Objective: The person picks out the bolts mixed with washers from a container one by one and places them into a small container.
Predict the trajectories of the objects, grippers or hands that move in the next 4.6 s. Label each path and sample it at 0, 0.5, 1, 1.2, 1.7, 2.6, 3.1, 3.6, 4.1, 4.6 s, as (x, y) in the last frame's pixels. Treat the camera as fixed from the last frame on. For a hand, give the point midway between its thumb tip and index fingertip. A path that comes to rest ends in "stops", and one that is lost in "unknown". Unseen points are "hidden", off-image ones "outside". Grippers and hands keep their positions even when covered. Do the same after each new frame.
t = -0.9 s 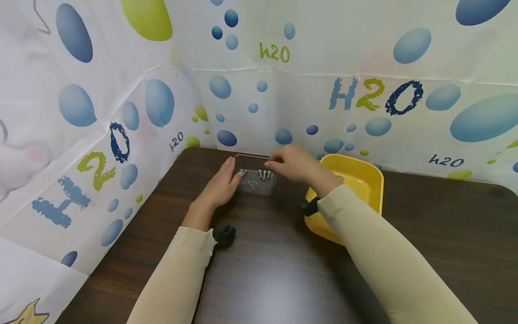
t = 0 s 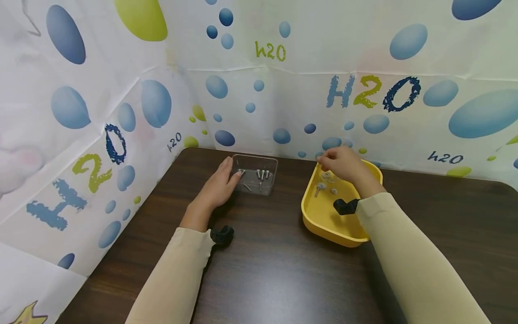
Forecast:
left hand: (230, 165) (232, 164) (263, 165) (289, 186) (304, 200) unknown
right hand: (313, 164) (312, 183) (311, 187) (310, 187) (312, 188) (310, 193) stops

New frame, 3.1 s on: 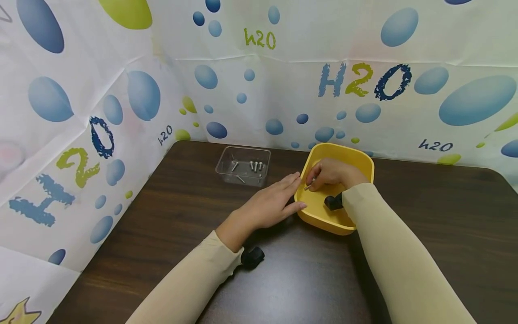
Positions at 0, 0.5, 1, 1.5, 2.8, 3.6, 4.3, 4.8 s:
small silver bolt: (308, 187) (307, 186) (307, 185) (307, 185) (313, 162) (312, 150) (313, 146) (298, 143)
right hand: (302, 187) (304, 187) (303, 186) (303, 186) (307, 161) (310, 150) (308, 143) (292, 140)

